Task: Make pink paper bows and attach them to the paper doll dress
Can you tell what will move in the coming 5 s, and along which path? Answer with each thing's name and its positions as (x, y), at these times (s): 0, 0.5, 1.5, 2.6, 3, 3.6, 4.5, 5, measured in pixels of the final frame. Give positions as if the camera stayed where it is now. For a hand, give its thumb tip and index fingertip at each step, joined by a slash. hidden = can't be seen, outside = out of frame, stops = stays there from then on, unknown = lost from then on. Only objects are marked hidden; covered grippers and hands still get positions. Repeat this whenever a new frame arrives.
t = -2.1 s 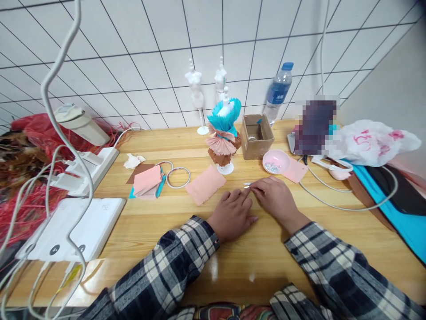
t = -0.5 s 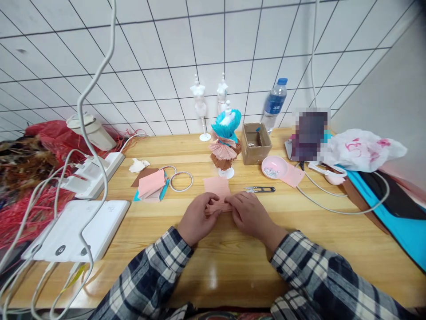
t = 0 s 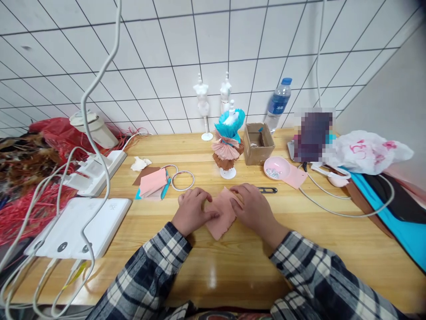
pink paper sheet pleated into a bow: (221, 214) (219, 204) (227, 192) (229, 194) (229, 194) (227, 195) (228, 198) (229, 200)
left hand: (218, 213)/(211, 203) (223, 231)/(222, 226) (230, 219)/(227, 220) (228, 214)/(227, 216) stops
right hand: (233, 201)/(231, 195) (235, 221)/(234, 219) (237, 213)/(236, 216) stops

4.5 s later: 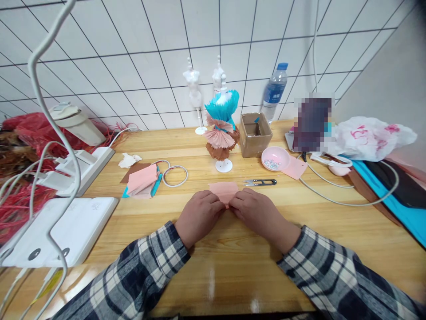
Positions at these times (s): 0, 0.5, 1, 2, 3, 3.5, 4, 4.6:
pink paper sheet pleated into a bow: (224, 193) (225, 194) (226, 198) (228, 206) (226, 212) (230, 209) (234, 207) (231, 201)
left hand: (225, 209)/(225, 211) (225, 208)/(225, 211) (226, 208)/(225, 209) (224, 207)/(222, 208) (228, 213)/(231, 199) (224, 208)/(225, 213) (225, 209)/(226, 211) (222, 206)/(222, 209)
right hand: (234, 207)/(233, 211) (234, 206)/(233, 208) (235, 205)/(235, 208) (235, 205)/(237, 209) (233, 209)/(235, 210) (232, 209)/(234, 211) (229, 214)/(225, 195) (232, 205)/(229, 184)

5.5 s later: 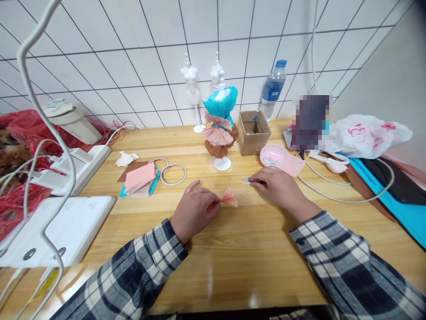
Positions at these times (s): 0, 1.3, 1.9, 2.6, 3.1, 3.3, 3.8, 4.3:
pink paper sheet pleated into a bow: (228, 198) (228, 188) (231, 189) (231, 190) (231, 193) (231, 192) (231, 193) (236, 213)
black thread snips: (249, 180) (259, 177) stops
left hand: (217, 204)/(219, 206) (223, 197)/(222, 199) (225, 200)/(228, 202) (225, 199)/(227, 201) (226, 201)/(227, 202) (227, 201)/(229, 203) (225, 198)/(225, 200) (221, 209)/(228, 214)
right hand: (254, 182)/(251, 182) (223, 198)/(225, 202) (226, 198)/(227, 202) (227, 199)/(228, 202) (226, 201)/(228, 202) (227, 199)/(231, 203) (226, 201)/(226, 200) (235, 210)/(230, 209)

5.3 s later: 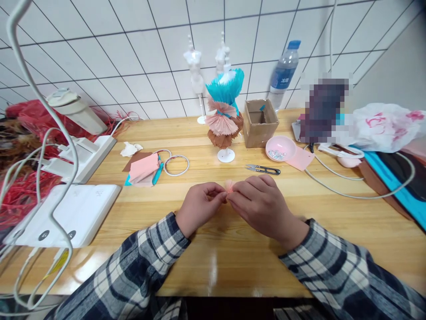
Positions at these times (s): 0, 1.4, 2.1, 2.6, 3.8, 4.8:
pink paper sheet pleated into a bow: (229, 188) (231, 197) (230, 201) (231, 197) (216, 181) (226, 189)
small pink dish of beads: (280, 149) (280, 149) (280, 149) (280, 149) (275, 146) (287, 143)
flat pink paper sheet: (301, 159) (301, 159) (301, 159) (301, 159) (301, 159) (280, 156)
left hand: (227, 195)/(227, 198) (231, 196)/(230, 198) (235, 202)/(231, 204) (234, 206)/(232, 193) (215, 188)/(214, 192) (220, 197)/(223, 192)
right hand: (233, 197)/(234, 199) (231, 196)/(233, 194) (235, 193)/(239, 197) (234, 191)/(236, 190) (275, 162)/(275, 163) (290, 154)/(289, 153)

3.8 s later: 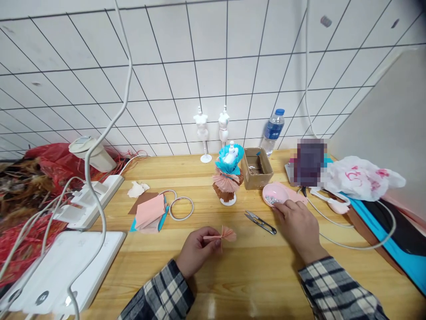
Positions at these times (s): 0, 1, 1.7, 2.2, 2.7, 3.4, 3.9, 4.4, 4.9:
pink paper sheet pleated into a bow: (224, 236) (234, 247) stops
black thread snips: (261, 222) (261, 222) (261, 222) (256, 219) (258, 219) (264, 221) (264, 223) (261, 226) (244, 247)
small pink dish of beads: (274, 194) (284, 190) (268, 196) stops
flat pink paper sheet: (297, 198) (279, 199) (293, 199) stops
turquoise paper sheets: (162, 219) (162, 219) (162, 219) (160, 212) (151, 215) (133, 215) (194, 229) (212, 240) (219, 242)
stack of pink paper sheets: (150, 212) (150, 212) (151, 206) (146, 211) (126, 210) (166, 209) stops
left hand: (222, 240)/(221, 242) (227, 248)/(229, 242) (174, 217)/(173, 213) (146, 209)/(142, 208) (125, 215)/(133, 211) (122, 211)/(124, 207) (186, 228)/(193, 218) (210, 239)/(218, 233) (228, 245)/(222, 234)
right hand: (275, 209)/(276, 208) (288, 201)/(288, 199) (274, 214)/(269, 202) (259, 230)/(252, 227) (259, 229)/(254, 228) (264, 226)/(258, 215) (266, 225)/(265, 226) (263, 226)/(265, 230) (231, 253)/(232, 245)

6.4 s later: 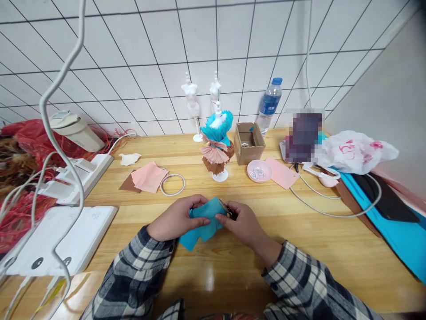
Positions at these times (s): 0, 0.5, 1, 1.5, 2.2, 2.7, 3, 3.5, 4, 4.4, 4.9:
black thread snips: (230, 212) (227, 215) (219, 210) stops
turquoise paper sheets: (202, 223) (200, 229) (194, 220) (196, 221) (196, 222) (197, 223) (196, 222) (198, 224) (198, 226) stops
left hand: (211, 224)/(213, 212) (216, 225)/(215, 224) (207, 208)/(206, 209) (209, 209)/(209, 210) (210, 211)/(210, 211) (210, 211)/(211, 212) (210, 210)/(210, 212) (212, 210)/(213, 212) (214, 213)/(215, 215) stops
right hand: (215, 217)/(217, 217) (217, 215)/(219, 217) (223, 213)/(219, 220) (221, 213)/(219, 218) (221, 214)/(218, 219) stops

